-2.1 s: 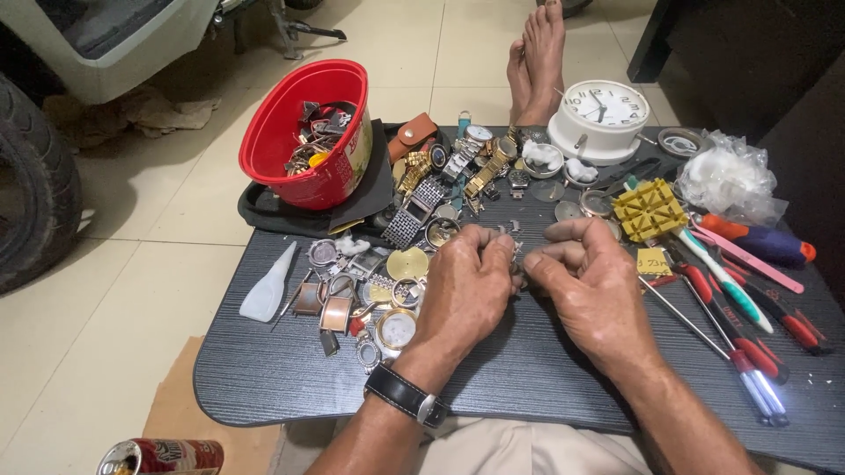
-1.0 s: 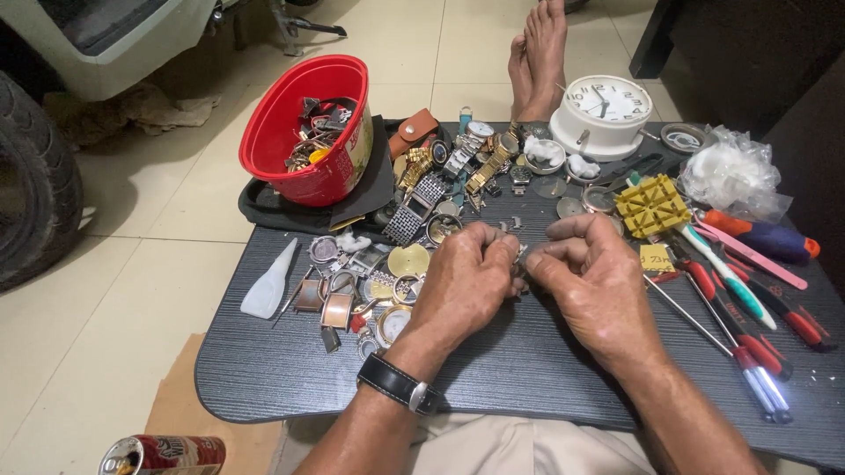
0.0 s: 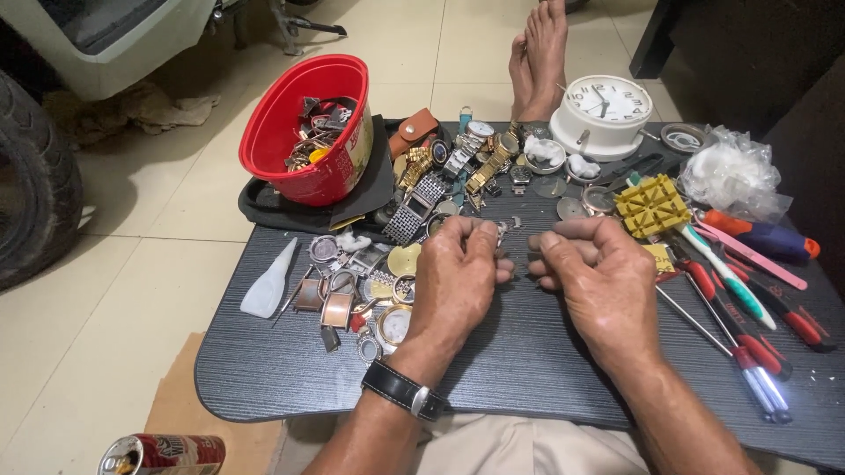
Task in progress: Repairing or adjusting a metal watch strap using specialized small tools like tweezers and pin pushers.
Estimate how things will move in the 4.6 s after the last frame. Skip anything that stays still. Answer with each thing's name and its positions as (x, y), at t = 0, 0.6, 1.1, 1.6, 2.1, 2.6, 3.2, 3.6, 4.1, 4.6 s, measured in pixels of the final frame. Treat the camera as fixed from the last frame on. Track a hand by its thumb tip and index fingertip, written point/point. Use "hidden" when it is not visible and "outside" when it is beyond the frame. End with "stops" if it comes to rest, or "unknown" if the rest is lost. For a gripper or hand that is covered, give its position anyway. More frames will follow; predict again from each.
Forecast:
silver metal watch strap: (500, 240) (510, 253) (513, 251) (515, 254) (514, 255) (515, 254) (514, 253) (515, 250) (520, 248) (520, 256)
small watchmaker's hammer: (680, 309) (680, 309) (680, 309) (680, 309) (680, 309) (680, 309) (680, 309) (680, 309) (680, 309) (597, 235)
left hand: (486, 228)/(494, 239) (498, 230)/(507, 247) (500, 233)/(509, 252) (504, 239)/(511, 255) (502, 239)/(514, 255) (504, 238)/(517, 253) (502, 235)/(517, 251) (499, 237)/(516, 251) (520, 262)/(531, 247) (515, 263)/(515, 259)
right hand: (550, 239)/(557, 231) (517, 253)/(519, 248) (514, 258)/(515, 255) (518, 261)/(519, 259) (523, 257)/(521, 249) (526, 255)/(528, 242) (527, 250)/(528, 236) (530, 249)/(530, 233) (535, 245)/(534, 233) (608, 247)/(625, 243)

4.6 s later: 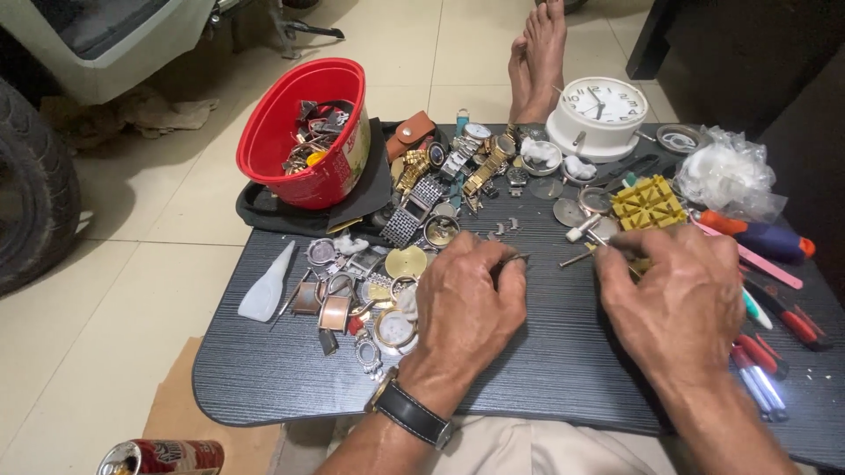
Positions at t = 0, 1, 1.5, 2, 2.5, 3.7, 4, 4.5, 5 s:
silver metal watch strap: (518, 259) (515, 263) (517, 264) (513, 264) (510, 240) (500, 232) (501, 237) (484, 236) (484, 234)
small watchmaker's hammer: (593, 237) (556, 262) (565, 248) (550, 262) (613, 236) (674, 302) stops
left hand: (513, 265)/(513, 261) (508, 272)/(505, 270) (507, 272)/(506, 274) (503, 272)/(502, 275) (510, 249)/(516, 246) (501, 249)/(503, 242) (507, 252)/(500, 245) (491, 251)/(484, 229) (494, 248)/(484, 228)
right hand: (605, 248)/(623, 244) (579, 281)/(586, 287) (587, 276)/(593, 274) (574, 281)/(578, 287) (635, 255)/(647, 247) (550, 271)/(558, 258) (551, 272)/(564, 256) (512, 283)/(522, 264) (516, 271)/(526, 245)

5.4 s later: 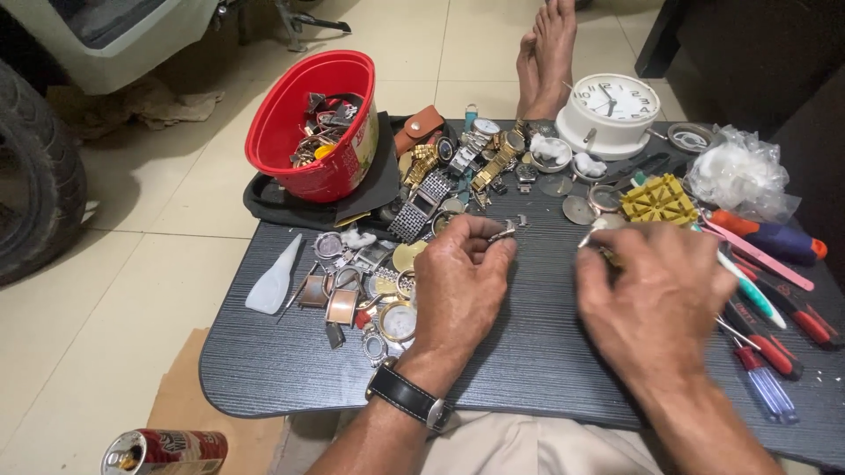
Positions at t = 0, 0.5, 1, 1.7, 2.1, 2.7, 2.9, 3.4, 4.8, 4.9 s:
silver metal watch strap: (502, 235) (535, 265) (540, 270) (543, 268) (538, 250) (501, 228) (502, 237) (490, 232) (526, 242) (527, 243)
small watchmaker's hammer: (593, 234) (608, 237) (582, 259) (582, 263) (612, 246) (591, 235) (676, 295) stops
left hand: (508, 248)/(504, 237) (536, 271)/(530, 275) (535, 280)/(527, 282) (534, 282)/(528, 283) (531, 259)/(525, 267) (494, 238)/(497, 226) (493, 241)/(496, 232) (479, 236)/(489, 218) (518, 249)/(510, 224) (519, 251)/(508, 226)
right hand: (586, 252)/(598, 241) (629, 257)/(646, 267) (605, 284)/(614, 282) (610, 283)/(615, 282) (636, 262)/(648, 272) (594, 252)/(594, 256) (543, 230)/(546, 226) (533, 226)/(533, 219) (533, 245)/(536, 232) (535, 248)/(538, 237)

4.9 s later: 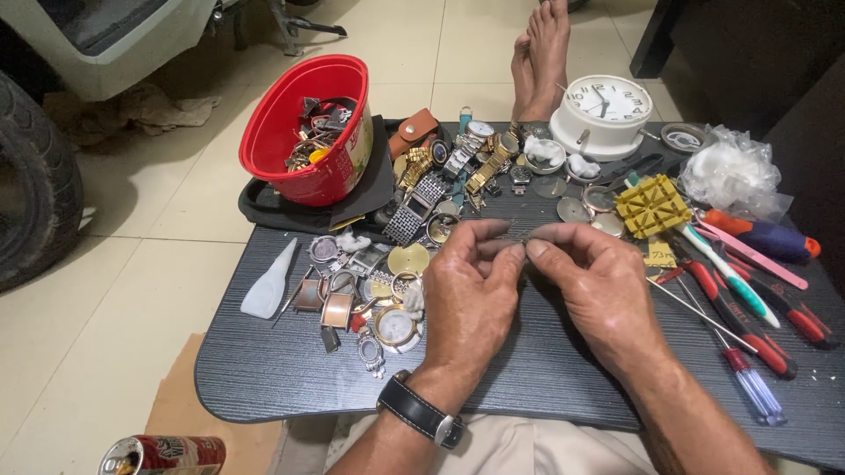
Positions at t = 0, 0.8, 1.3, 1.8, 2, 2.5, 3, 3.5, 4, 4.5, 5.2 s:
silver metal watch strap: (522, 244) (533, 255) hidden hidden hidden hidden (495, 235) (491, 234) (496, 231) (499, 230) (504, 232)
left hand: (514, 253)/(503, 227) (519, 260)/(526, 261) (431, 230)/(442, 227) (414, 231)/(427, 225) (424, 230)/(437, 224) (436, 227)/(448, 223) (479, 238)/(490, 237) (471, 235)/(482, 234) (476, 237)/(487, 234) (481, 236)/(488, 238) (489, 234)/(502, 237)
right hand: (530, 250)/(533, 238) (542, 271)/(535, 254) (538, 264)/(529, 248) (490, 292)/(466, 277) (514, 253)/(504, 242) (486, 272)/(483, 252) (519, 243)/(520, 240) (520, 245)/(517, 236) (525, 235)/(522, 234) (529, 247)/(516, 233) (538, 241)/(550, 214)

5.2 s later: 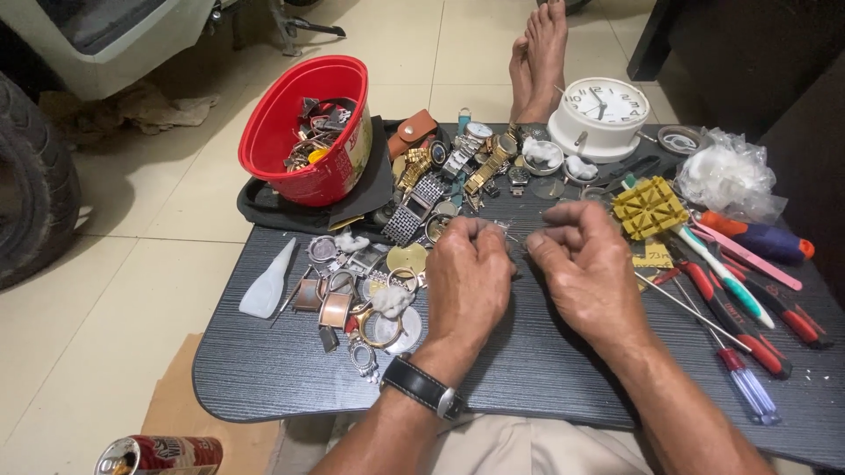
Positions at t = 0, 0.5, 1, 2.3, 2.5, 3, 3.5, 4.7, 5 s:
right hand: (537, 241)/(549, 214) (534, 242)/(552, 216) (531, 246)/(548, 217) (543, 240)/(553, 217) (546, 233)/(563, 211) (537, 239)/(558, 216) (526, 246)/(512, 223) (532, 246)/(553, 216) (531, 248)/(555, 215)

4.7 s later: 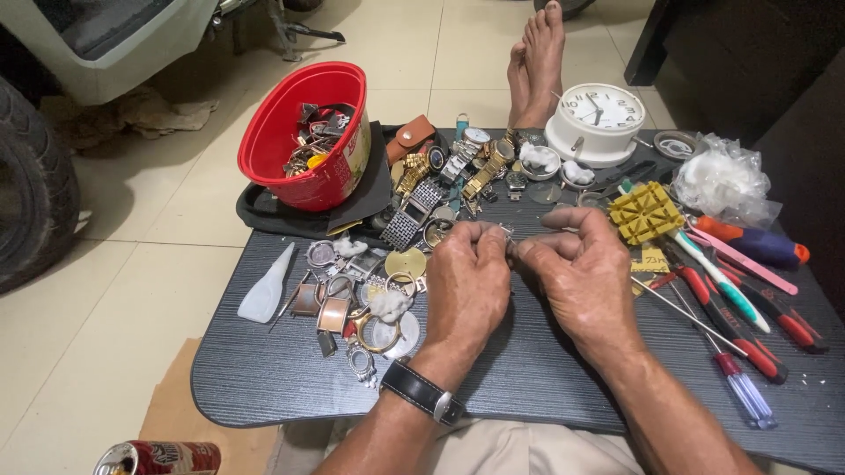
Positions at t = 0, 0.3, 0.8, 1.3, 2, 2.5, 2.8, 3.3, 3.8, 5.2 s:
silver metal watch strap: (508, 239) (512, 239) (511, 242) (510, 241) (511, 244) (507, 241) (509, 240) (511, 235) (517, 242) (533, 277)
small watchmaker's hammer: (661, 298) (661, 298) (661, 298) (661, 298) (661, 298) (661, 298) (661, 298) (661, 298) (661, 298) (590, 256)
left hand: (489, 234)/(500, 239) (489, 235)/(502, 242) (494, 238)/(504, 245) (495, 237)/(505, 244) (497, 233)/(507, 241) (495, 232)/(504, 239) (493, 232)/(503, 239) (496, 236)/(506, 244) (501, 244)/(511, 250) (525, 283)/(527, 287)
right hand: (528, 251)/(549, 221) (527, 252)/(551, 220) (525, 256)/(549, 222) (534, 251)/(520, 225) (518, 243)/(526, 232) (520, 246)/(522, 239) (519, 245)/(523, 240) (516, 249)/(521, 241) (519, 254)/(528, 223) (600, 270)/(611, 268)

